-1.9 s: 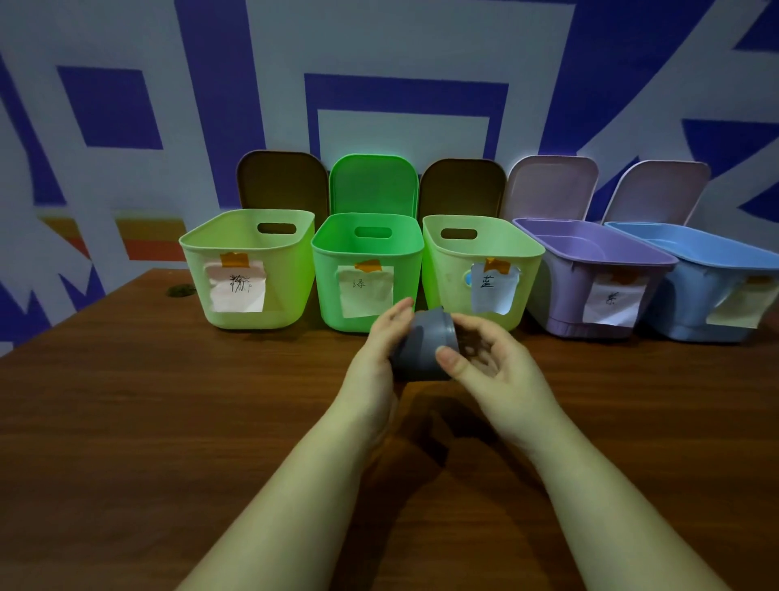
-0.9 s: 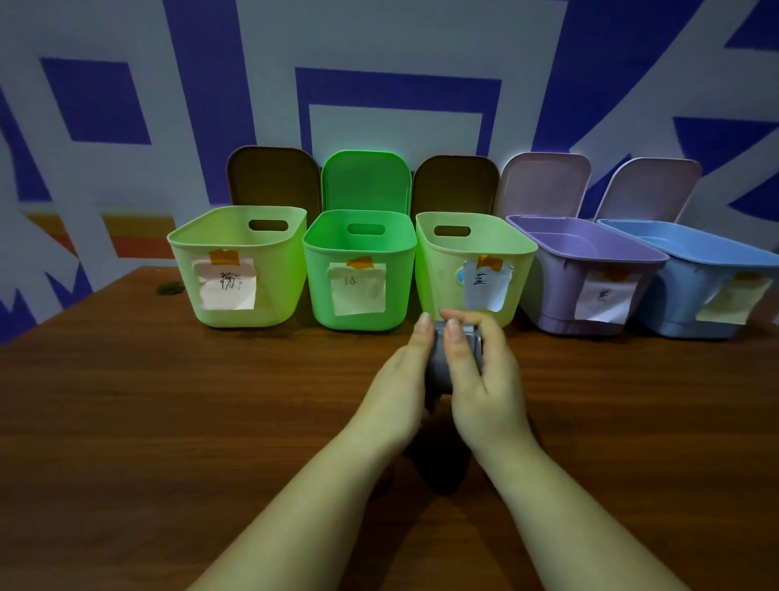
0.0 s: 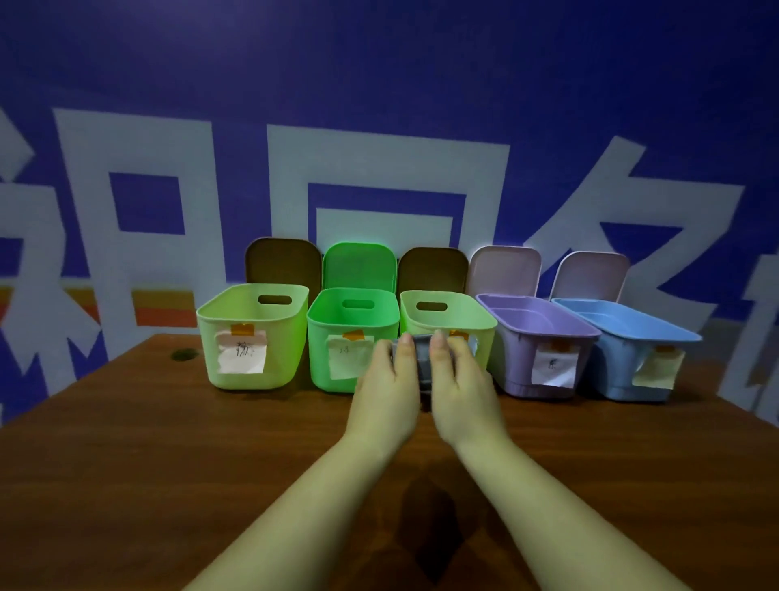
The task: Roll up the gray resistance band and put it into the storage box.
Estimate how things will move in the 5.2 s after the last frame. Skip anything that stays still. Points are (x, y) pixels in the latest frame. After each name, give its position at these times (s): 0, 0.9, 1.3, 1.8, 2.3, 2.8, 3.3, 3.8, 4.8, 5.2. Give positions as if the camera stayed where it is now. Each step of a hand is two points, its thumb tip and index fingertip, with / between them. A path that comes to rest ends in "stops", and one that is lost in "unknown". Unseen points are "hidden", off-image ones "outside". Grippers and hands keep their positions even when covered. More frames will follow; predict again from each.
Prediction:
gray rolled resistance band: (425, 363) (449, 243) (440, 103) (520, 66) (666, 94) (654, 145) (631, 170) (648, 224) (584, 344) (584, 343)
left hand: (404, 331)/(417, 349) (443, 224)/(444, 241) (432, 63)/(438, 126) (507, 51)/(510, 78) (658, 69)/(638, 106) (643, 144)/(648, 146) (623, 169)/(620, 165) (641, 223)/(633, 227) unknown
right hand: (436, 330)/(422, 347) (457, 226)/(445, 243) (454, 80)/(446, 114) (530, 41)/(520, 69) (653, 93)/(646, 95) (652, 143)/(642, 144) (634, 166)/(621, 170) (652, 218)/(640, 217) (587, 340)/(576, 341) (585, 340)/(577, 343)

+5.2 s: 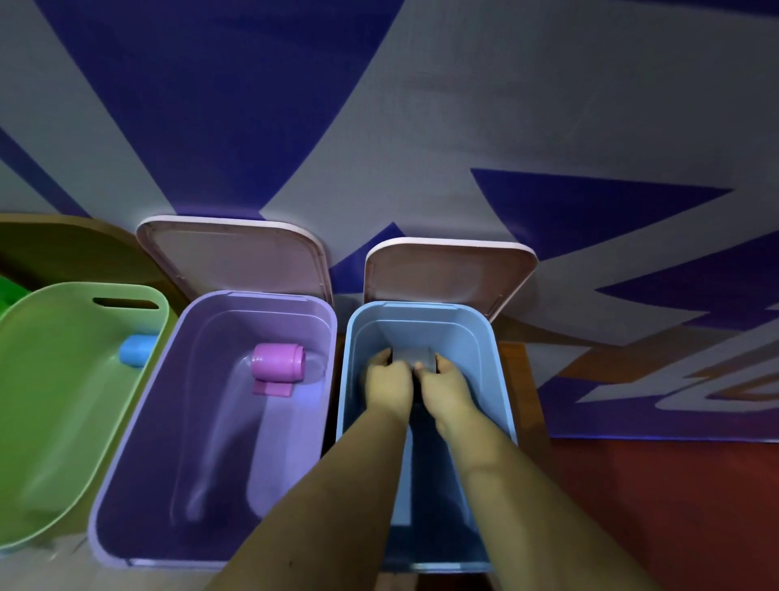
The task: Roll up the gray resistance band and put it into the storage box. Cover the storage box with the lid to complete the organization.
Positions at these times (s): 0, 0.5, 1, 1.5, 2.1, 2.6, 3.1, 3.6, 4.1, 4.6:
pale pink lid: (447, 278) (447, 278) (447, 278) (449, 276) (498, 283) (469, 423) (434, 444) (428, 458) (427, 459) (433, 455)
left hand: (405, 373)/(415, 360) (411, 348)/(410, 361) (421, 234)/(385, 271) (418, 224)/(394, 255) (444, 213)/(422, 236) (376, 436)/(372, 406) (353, 505)/(345, 435) (384, 486)/(356, 403) (417, 579)/(363, 418) (409, 515)/(359, 461)
right hand: (418, 365)/(413, 355) (418, 345)/(443, 337) (493, 241)/(537, 258) (490, 231)/(522, 259) (602, 172)/(612, 207) (544, 427)/(582, 393) (485, 513)/(526, 444) (465, 479)/(510, 407) (447, 497)/(500, 419) (455, 480)/(502, 418)

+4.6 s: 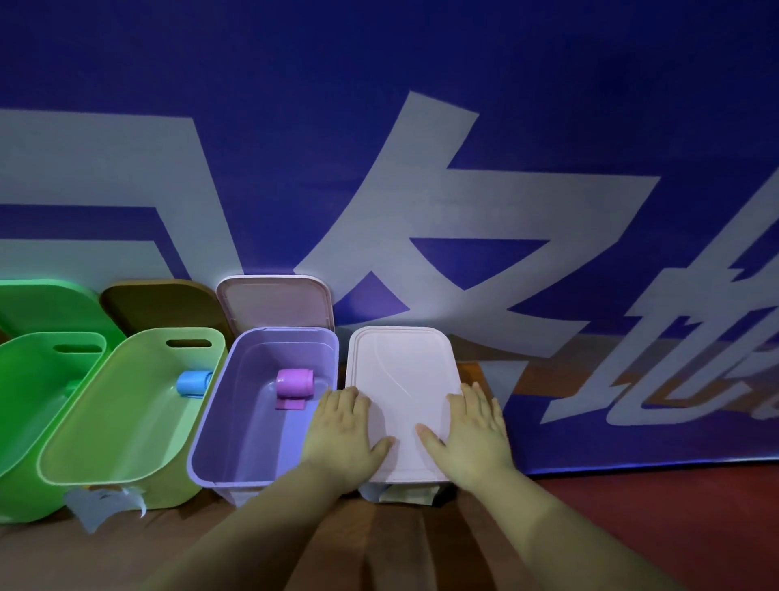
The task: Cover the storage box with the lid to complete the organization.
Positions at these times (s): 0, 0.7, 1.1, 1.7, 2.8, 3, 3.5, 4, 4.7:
pale pink lid: (404, 402) (404, 402) (406, 406) (384, 400) stops
pale pink lid: (276, 303) (276, 303) (276, 303) (276, 303) (261, 280) (246, 262) (186, 275) (251, 383) (252, 404)
left hand: (392, 441)/(358, 425) (397, 371)/(369, 375) (395, 367)/(371, 375) (244, 283)/(217, 276) (226, 234)/(206, 258) (207, 200)/(179, 222) (177, 242)/(159, 249) (228, 449)/(211, 385) (217, 477)/(218, 428)
right hand: (419, 417)/(450, 386) (414, 365)/(430, 329) (412, 361)/(430, 364) (305, 291)/(332, 265) (285, 235)/(331, 261) (273, 200)/(330, 231) (240, 224)/(289, 264) (265, 428)/(333, 377) (278, 454)/(325, 409)

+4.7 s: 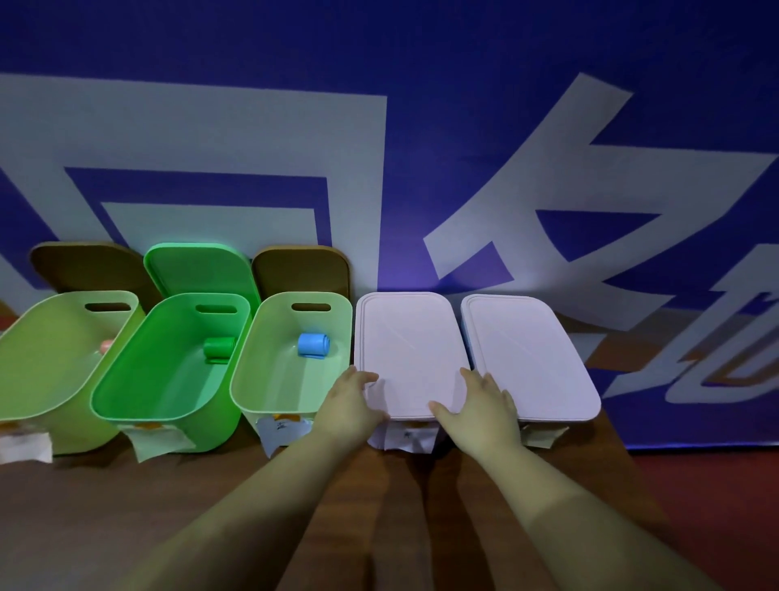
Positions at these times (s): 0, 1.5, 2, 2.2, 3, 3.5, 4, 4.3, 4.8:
brown lid: (302, 271) (302, 271) (302, 271) (302, 271) (302, 271) (302, 271) (304, 266) (298, 247) (275, 210)
left hand: (385, 414)/(373, 375) (399, 387)/(375, 380) (402, 323)/(381, 297) (407, 326)/(381, 308) (393, 314)/(379, 302) (268, 250)/(250, 260) (269, 239)/(254, 257) (254, 206)/(242, 226) (201, 137)/(208, 168)
right hand: (433, 397)/(463, 363) (427, 375)/(447, 378) (417, 323)/(437, 296) (411, 323)/(439, 309) (405, 323)/(421, 304) (324, 238)/(353, 248) (312, 236)/(350, 258) (305, 199)/(358, 219) (300, 147)/(341, 179)

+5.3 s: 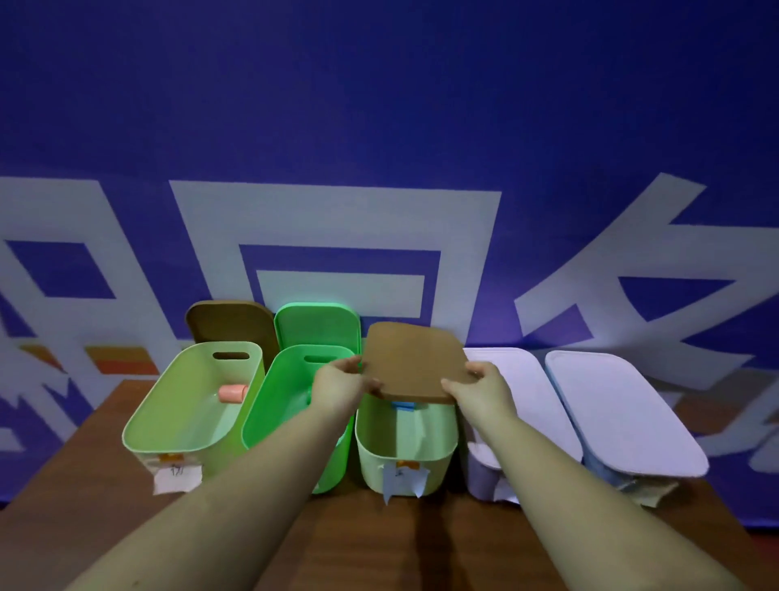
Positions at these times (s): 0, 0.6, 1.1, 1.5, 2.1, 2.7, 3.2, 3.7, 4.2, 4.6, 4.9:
brown lid: (414, 362) (408, 398) (402, 405) (402, 407) (406, 398) (404, 404) (405, 406) (404, 411) (402, 417) (409, 400) (409, 400)
left hand: (378, 389)/(360, 363) (372, 443)/(365, 414) (370, 447)/(362, 415) (388, 433)/(354, 401) (397, 430)/(360, 388) (397, 443)/(363, 397) (397, 445)/(364, 420) (397, 366)/(382, 345) (396, 372)/(379, 349) (380, 365)/(355, 343) (338, 338)/(306, 324)
right hand: (440, 380)/(463, 366) (425, 440)/(452, 414) (427, 441)/(449, 411) (419, 432)/(446, 401) (425, 426)/(449, 394) (418, 435)/(443, 402) (421, 437)/(439, 417) (405, 364)/(413, 343) (401, 372)/(413, 349) (415, 357)/(424, 336) (379, 337)/(391, 317)

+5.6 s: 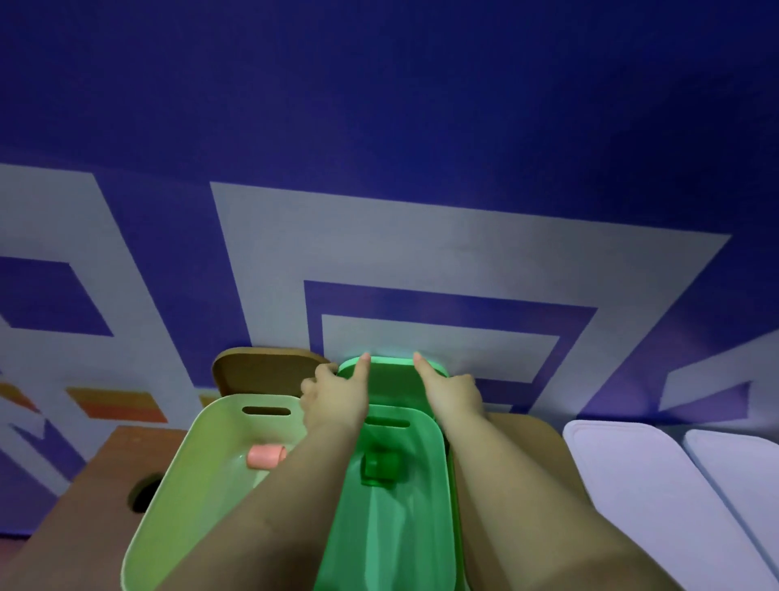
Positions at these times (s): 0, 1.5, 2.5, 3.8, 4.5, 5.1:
green lid: (393, 383) (391, 453) (386, 491) (381, 502) (384, 514) (382, 515)
left hand: (362, 351)/(332, 364) (348, 534)/(318, 463) (343, 571)/(324, 507) (364, 571)/(353, 468) (368, 454)/(359, 424) (369, 452)/(363, 404)
right hand: (418, 353)/(458, 380) (428, 507)/(459, 458) (400, 565)/(442, 506) (387, 574)/(422, 478) (406, 461)/(408, 439) (381, 447)/(399, 407)

